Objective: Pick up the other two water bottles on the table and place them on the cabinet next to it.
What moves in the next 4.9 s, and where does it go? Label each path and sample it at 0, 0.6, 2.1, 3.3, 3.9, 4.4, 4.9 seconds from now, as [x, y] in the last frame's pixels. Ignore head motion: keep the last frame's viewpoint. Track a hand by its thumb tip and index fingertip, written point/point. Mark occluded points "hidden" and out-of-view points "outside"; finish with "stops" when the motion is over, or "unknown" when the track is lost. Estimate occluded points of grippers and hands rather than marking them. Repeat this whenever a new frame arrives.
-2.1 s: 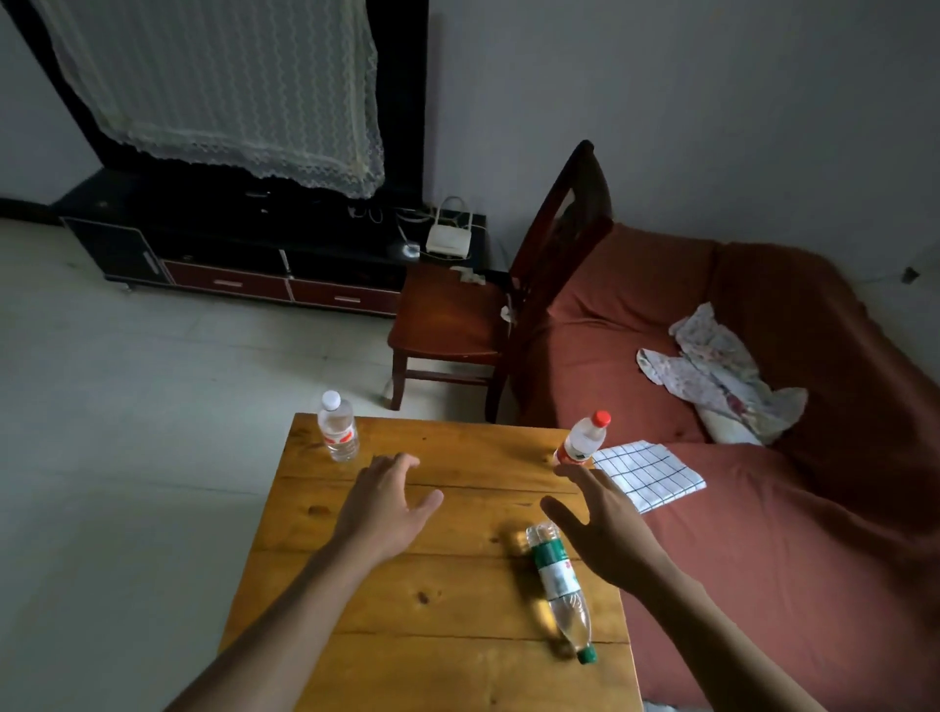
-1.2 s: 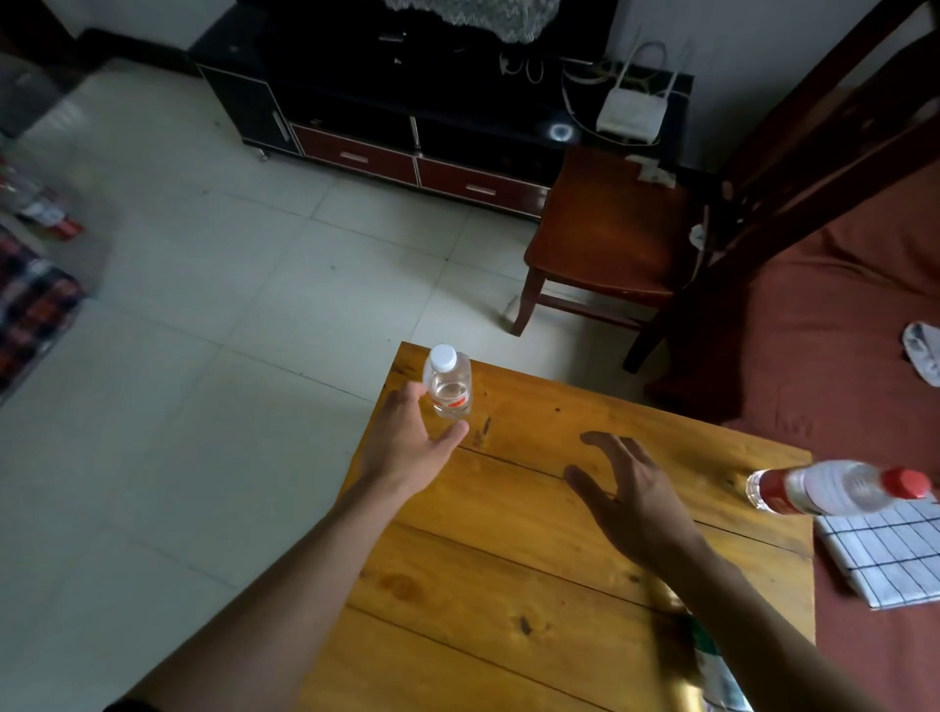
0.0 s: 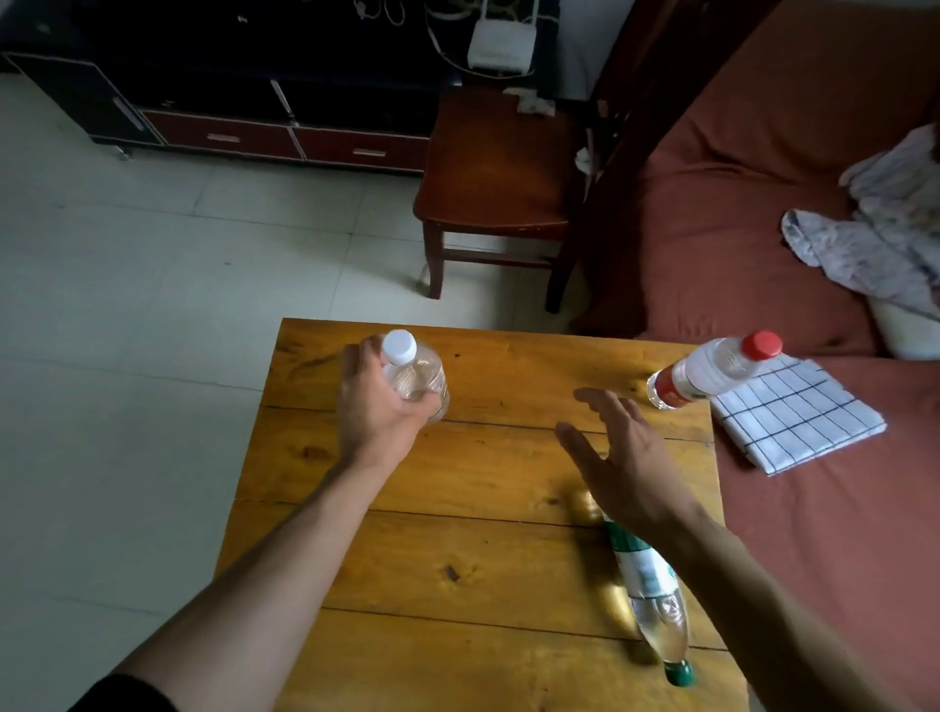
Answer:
clear water bottle with white cap: [416, 376] [560, 385] [582, 401] [559, 414] [583, 383] [580, 574] hidden
water bottle with red cap and red label: [708, 370] [708, 370] [711, 398] [704, 453] [917, 465] outside hidden
left hand: [440, 391]/[388, 344] [584, 409]/[556, 349] [612, 421]/[584, 369] [581, 441]/[551, 393] [640, 453]/[570, 334] outside/[556, 498] unknown
right hand: [561, 426]/[572, 390] [712, 445]/[721, 410] [699, 407]/[736, 379] [684, 470]/[731, 430] [900, 526]/outside outside unknown

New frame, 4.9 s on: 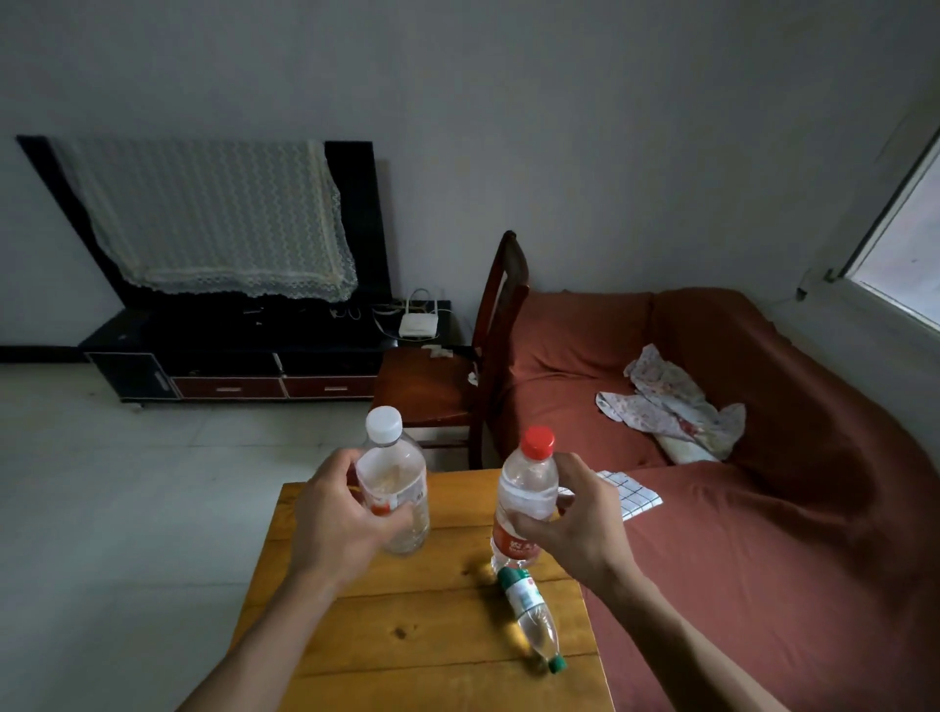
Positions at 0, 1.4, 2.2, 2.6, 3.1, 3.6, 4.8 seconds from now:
water bottle with red cap and red label: [526, 498] outside hidden hidden hidden hidden hidden
right hand: [508, 517]/[529, 472] outside unknown

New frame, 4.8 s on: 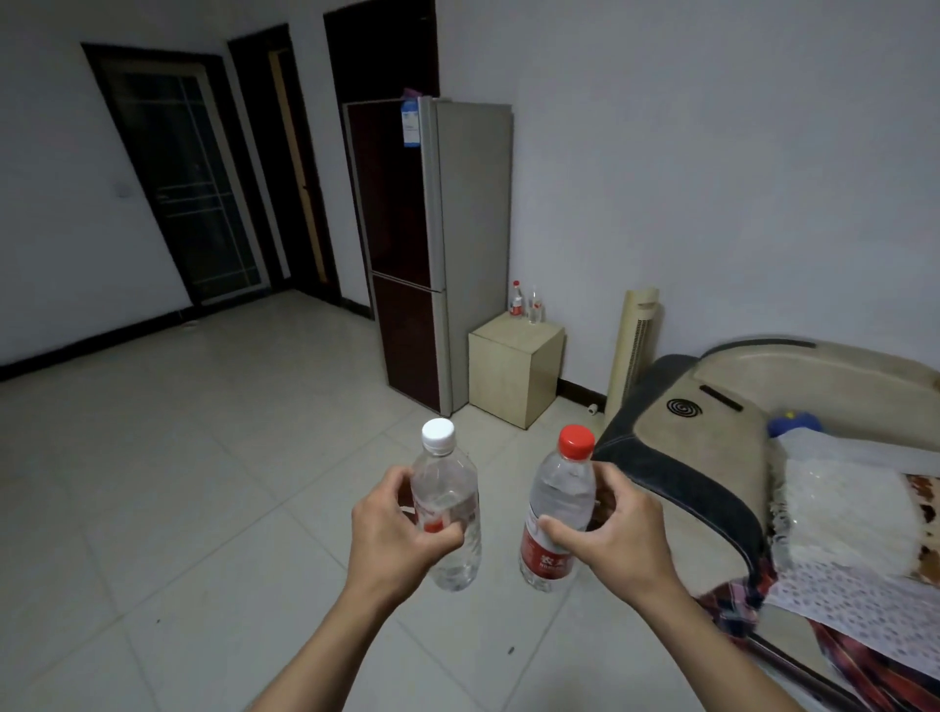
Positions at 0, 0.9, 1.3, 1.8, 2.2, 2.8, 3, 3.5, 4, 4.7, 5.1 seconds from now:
clear water bottle with white cap: [446, 506] [404, 323] [435, 291] [450, 262] [451, 242] [488, 239] [499, 232] [516, 240] [526, 256] [527, 297] [527, 302]
water bottle with red cap and red label: [560, 509] [456, 312] [476, 280] [486, 251] [479, 231] [517, 230] [526, 227] [536, 232] [547, 250] [548, 284] [549, 291]
left hand: [464, 528]/[437, 487] [413, 336]/[405, 319] [440, 306]/[435, 289] [455, 276]/[449, 261] [459, 252]/[451, 240] [491, 250]/[487, 239] [502, 241]/[498, 234] [520, 250]/[516, 243] [527, 266]/[524, 259] [530, 305]/[524, 299] [531, 311]/[523, 303]
right hand: [539, 524]/[564, 471] [461, 337]/[476, 313] [473, 303]/[486, 284] [484, 268]/[495, 257] [483, 250]/[491, 235] [515, 246]/[527, 237] [524, 243]/[535, 233] [534, 246]/[546, 240] [542, 263]/[554, 260] [543, 295]/[555, 293] [544, 303]/[556, 299]

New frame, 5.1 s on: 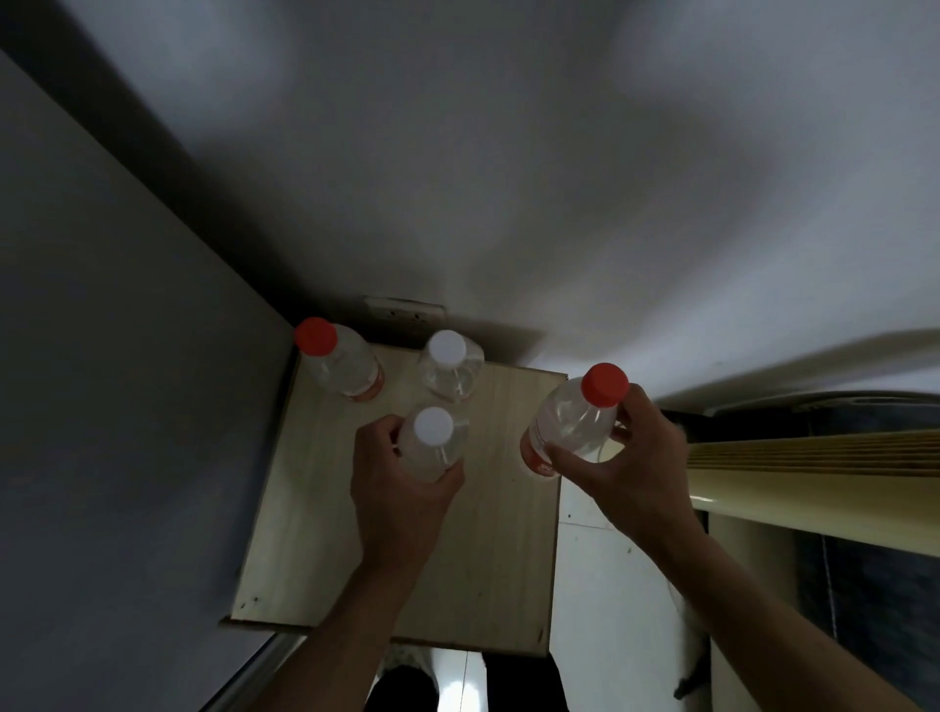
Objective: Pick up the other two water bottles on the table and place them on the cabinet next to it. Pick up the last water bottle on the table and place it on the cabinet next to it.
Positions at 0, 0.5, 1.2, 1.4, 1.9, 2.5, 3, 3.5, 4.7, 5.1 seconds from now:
water bottle with red cap and red label: [571, 423] [561, 398] [549, 392] [576, 406] [576, 406] [576, 406] [576, 406] hidden hidden hidden
left hand: [464, 465]/[408, 429] [461, 490]/[406, 439] [447, 509]/[395, 454] [455, 514]/[391, 442] [618, 420]/[456, 284] unknown
right hand: [539, 456]/[581, 388] [532, 430]/[577, 368] [524, 426]/[560, 363] [518, 428]/[570, 340] [715, 332]/[736, 172] unknown

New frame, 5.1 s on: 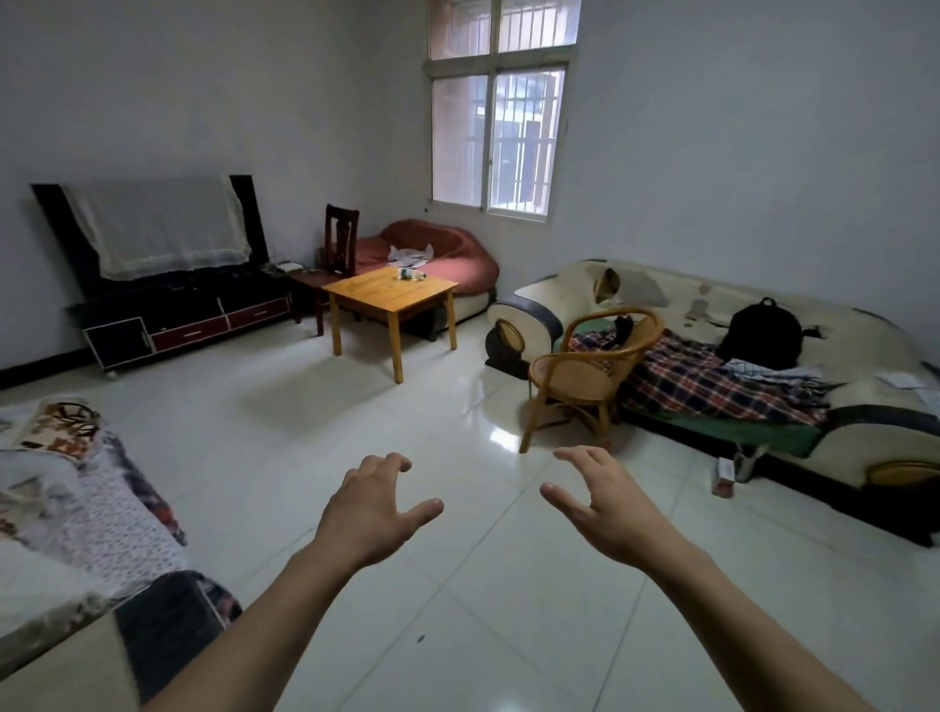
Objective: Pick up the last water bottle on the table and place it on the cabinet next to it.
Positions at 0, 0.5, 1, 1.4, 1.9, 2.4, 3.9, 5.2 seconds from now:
left hand: [439, 496]/[410, 460] [440, 416]/[416, 391] [372, 371]/[357, 356] [385, 346]/[372, 332] [423, 296]/[411, 286] [414, 267]/[406, 261] [432, 234]/[428, 232] [448, 221]/[444, 220]
right hand: [543, 485]/[553, 445] [513, 416]/[525, 390] [426, 357]/[440, 340] [434, 328]/[446, 315] [463, 283]/[471, 274] [443, 258]/[452, 252] [446, 218]/[455, 222] [461, 214]/[466, 214]

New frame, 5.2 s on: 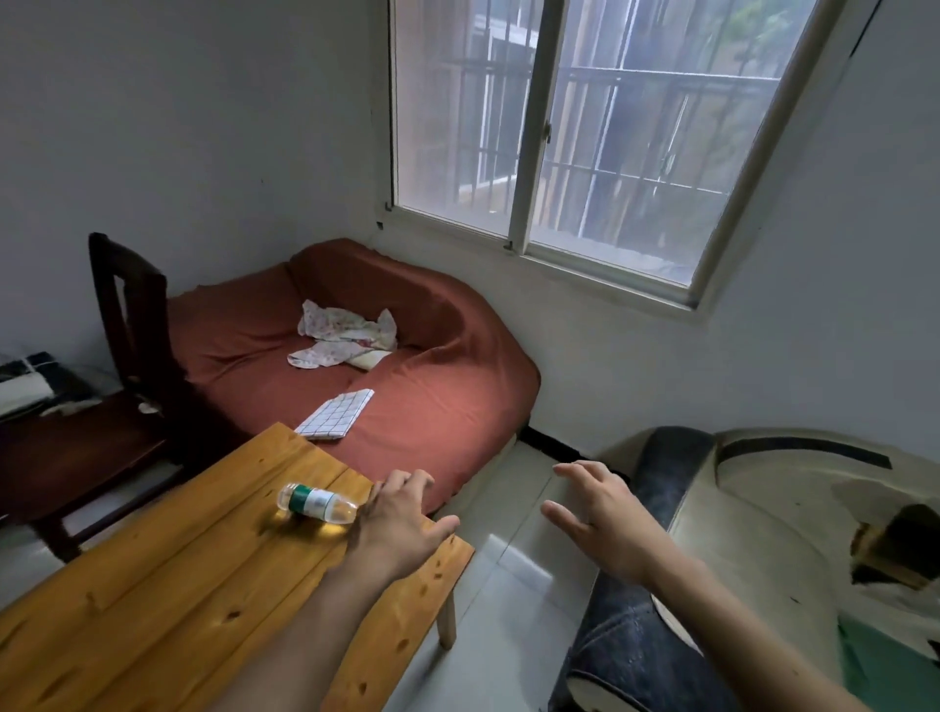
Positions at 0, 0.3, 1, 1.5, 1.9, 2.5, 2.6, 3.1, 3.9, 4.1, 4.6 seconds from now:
water bottle with green cap and green label: [320, 505] [320, 505] [320, 505] [320, 505] [320, 505] [317, 507] [317, 505] [294, 481] [260, 498] [259, 499] [264, 491]
left hand: [460, 513]/[436, 478] [433, 447]/[414, 423] [389, 416]/[366, 408] [368, 473]/[350, 463] [353, 511]/[350, 491] [333, 535]/[342, 504] [332, 530]/[341, 499] [309, 482]/[289, 464] [275, 498]/[240, 491] [277, 494]/[242, 488] [279, 486]/[248, 480]
right hand: [541, 503]/[554, 463] [493, 424]/[503, 399] [438, 374]/[437, 363] [412, 423]/[416, 416] [403, 467]/[408, 462] [399, 482]/[403, 475] [399, 479]/[403, 474] [382, 470]/[382, 463] [334, 481]/[333, 470] [334, 482]/[332, 471] [342, 470]/[341, 460]

